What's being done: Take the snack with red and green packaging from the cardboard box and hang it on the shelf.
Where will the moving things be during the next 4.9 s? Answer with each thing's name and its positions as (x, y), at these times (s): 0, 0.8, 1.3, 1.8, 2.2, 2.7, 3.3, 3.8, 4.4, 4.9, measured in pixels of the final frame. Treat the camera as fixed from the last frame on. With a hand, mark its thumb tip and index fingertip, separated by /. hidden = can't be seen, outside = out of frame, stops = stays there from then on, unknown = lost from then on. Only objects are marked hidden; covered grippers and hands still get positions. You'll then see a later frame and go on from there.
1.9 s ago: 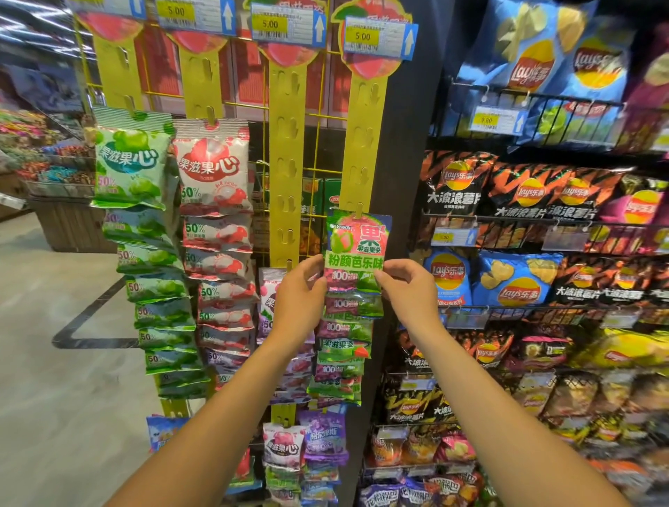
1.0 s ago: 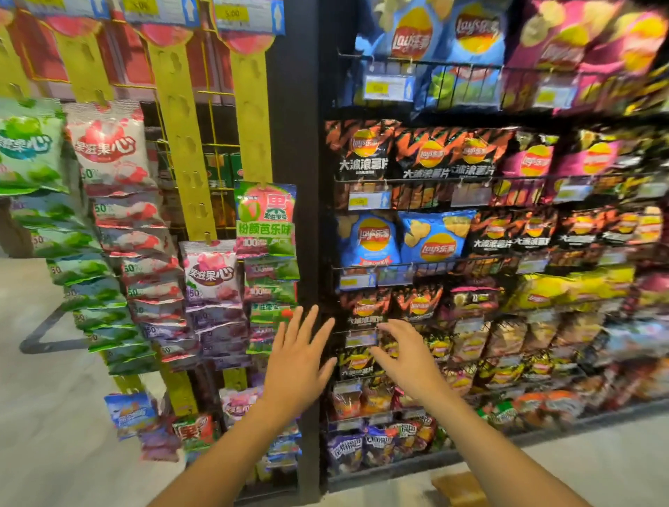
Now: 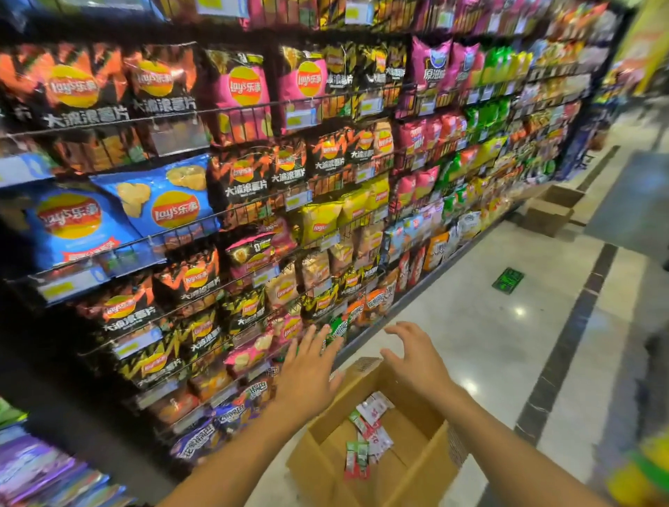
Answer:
red and green watermelon candy packet: (358, 460) (358, 460) (358, 460) (358, 460) (355, 459) (361, 454) (360, 402) (348, 396) (341, 394) (338, 395)
left hand: (345, 367)/(339, 331) (360, 380)/(359, 359) (362, 426)/(362, 411) (343, 394)/(351, 400) (337, 390)/(348, 396) (341, 388)/(351, 395) (352, 389)/(364, 408) (350, 400)/(349, 393) (344, 397)/(343, 392) (341, 398)/(340, 392)
right hand: (381, 348)/(384, 330) (388, 372)/(392, 364) (381, 437)/(382, 428) (366, 457)/(372, 456) (359, 459)/(364, 461) (365, 453)/(368, 450) (368, 408)/(368, 405) (376, 448)/(377, 445) (373, 445)/(377, 443) (370, 439)/(365, 435)

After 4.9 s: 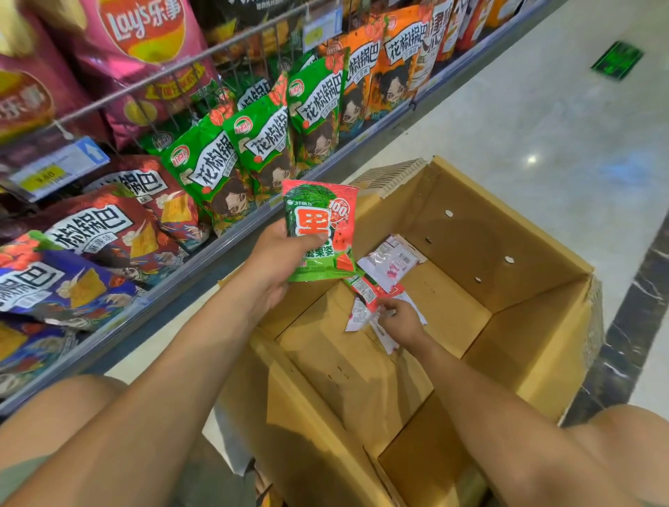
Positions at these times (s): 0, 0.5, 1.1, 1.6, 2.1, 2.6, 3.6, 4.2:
red and green watermelon candy packet: (319, 231) (329, 215) (399, 99) hidden hidden hidden hidden hidden
pink and purple grape candy packet: (383, 310) (403, 260) outside hidden hidden hidden hidden hidden
left hand: (327, 239)/(325, 225) (326, 200)/(335, 204) (338, 43)/(398, 80) unknown
right hand: (387, 317)/(375, 308) (423, 249)/(423, 254) outside/(615, 20) unknown

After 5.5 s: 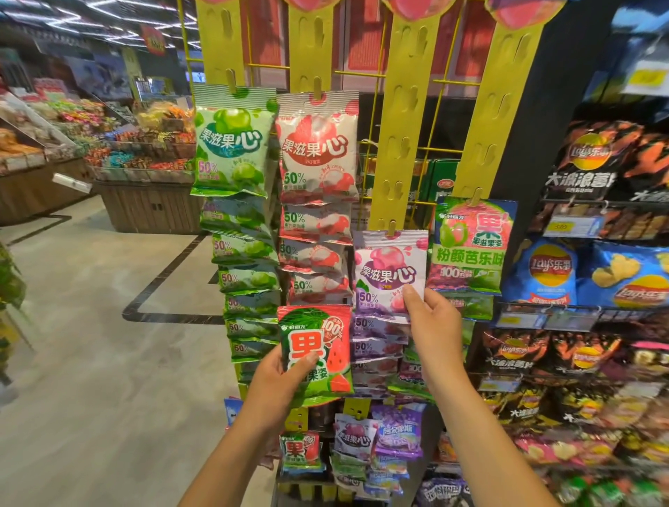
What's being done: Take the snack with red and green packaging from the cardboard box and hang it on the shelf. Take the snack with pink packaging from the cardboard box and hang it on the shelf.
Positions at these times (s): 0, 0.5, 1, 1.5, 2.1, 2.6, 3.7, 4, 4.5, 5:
red and green watermelon candy packet: (316, 353) (318, 354) (374, 304) (462, 245) (492, 186) (481, 212) (481, 207) (481, 207) (481, 207) hidden
left hand: (315, 354)/(314, 349) (318, 355)/(317, 349) (370, 307)/(369, 296) (465, 246)/(461, 239) (502, 174)/(495, 186) (467, 225)/(442, 216) (441, 380)/(437, 338) (479, 487)/(482, 425) outside outside
right hand: (407, 286)/(397, 298) (394, 305)/(395, 300) (421, 316)/(418, 310) (503, 270)/(481, 276) (525, 213)/(523, 206) (514, 239)/(513, 234) (498, 371)/(522, 344) (535, 501)/(560, 467) outside outside

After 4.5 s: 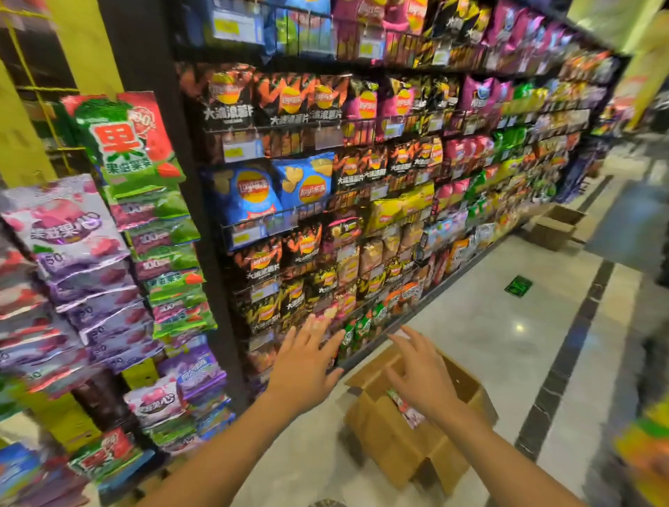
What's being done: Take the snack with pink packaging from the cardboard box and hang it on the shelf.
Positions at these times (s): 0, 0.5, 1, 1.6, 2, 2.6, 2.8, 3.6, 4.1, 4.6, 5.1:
pink and purple grape candy packet: hidden (410, 384) (410, 384) (410, 384) (410, 384) (410, 384) (410, 384) (406, 381) (417, 380) (415, 380) (386, 368)
left hand: (342, 369)/(340, 332) (447, 351)/(440, 320) (454, 331)/(450, 310) (438, 336)/(434, 319) (424, 378)/(421, 367) (411, 380)/(409, 376) (398, 369)/(403, 373) (383, 367)/(394, 371) (405, 372)/(405, 374) (420, 380)/(416, 377) (394, 369)/(389, 364)
right hand: (382, 365)/(389, 331) (487, 349)/(490, 324) (487, 323)/(490, 311) (456, 326)/(459, 323) (438, 378)/(439, 370) (419, 406)/(420, 393) (415, 405)/(415, 394) (413, 383)/(410, 381) (424, 371)/(424, 375) (425, 371)/(421, 375) (414, 395)/(415, 391)

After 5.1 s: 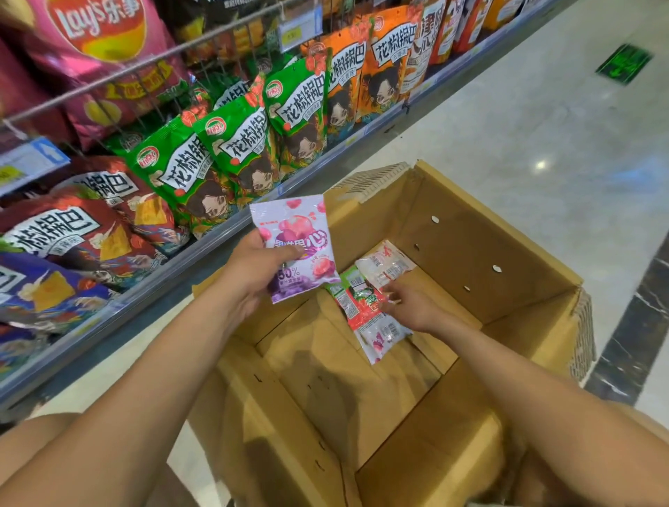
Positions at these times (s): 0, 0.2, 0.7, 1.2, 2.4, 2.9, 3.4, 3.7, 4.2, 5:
pink and purple grape candy packet: (296, 247) (286, 247) (287, 255) (294, 254) (319, 247) (337, 241) (350, 258) (374, 221) hidden hidden
pink and purple grape candy packet: (382, 336) (382, 336) (376, 336) (376, 335) (360, 265) (380, 264) (489, 236) outside hidden hidden
left hand: (308, 255)/(298, 238) (295, 255)/(290, 237) (293, 255)/(291, 243) (298, 255)/(296, 243) (343, 242)/(352, 247) (366, 247)/(359, 232) (362, 235)/(353, 232) (414, 163)/(382, 179) unknown
right hand: (378, 305)/(384, 291) (381, 337)/(382, 315) (382, 333)/(399, 319) (386, 332)/(399, 320) (382, 295)/(363, 266) (377, 248)/(373, 245) (469, 239)/(467, 239) (624, 204)/(597, 205) unknown

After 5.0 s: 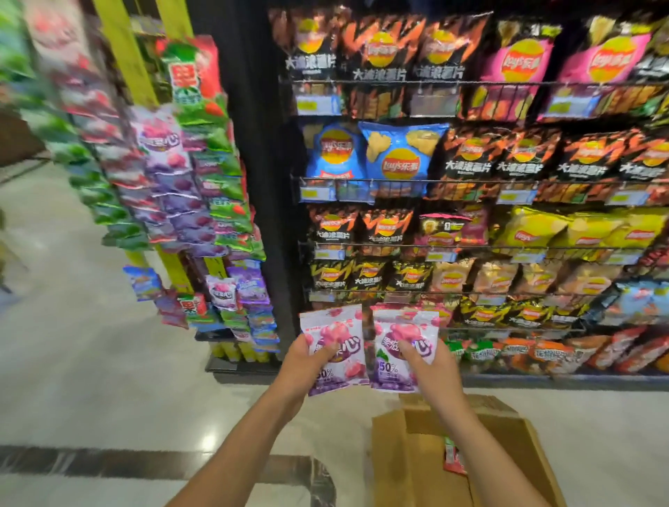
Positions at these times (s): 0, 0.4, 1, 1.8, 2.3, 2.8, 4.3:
pink and purple grape candy packet: (334, 348) (158, 331) (26, 254) (62, 160) (89, 156) (91, 160) (106, 123)
pink and purple grape candy packet: (405, 348) (217, 321) (100, 226) (117, 122) (122, 90) (116, 76) (121, 88)
left hand: (343, 337)/(334, 330) (157, 326)/(159, 314) (20, 239)/(28, 233) (34, 137)/(70, 141) (73, 140)/(88, 139) (72, 141)/(83, 143) (91, 106)/(104, 105)
right hand: (400, 338)/(401, 327) (214, 309)/(214, 304) (87, 215)/(113, 218) (128, 117)/(152, 105) (135, 86)/(163, 78) (133, 75)/(157, 69) (128, 121)/(134, 120)

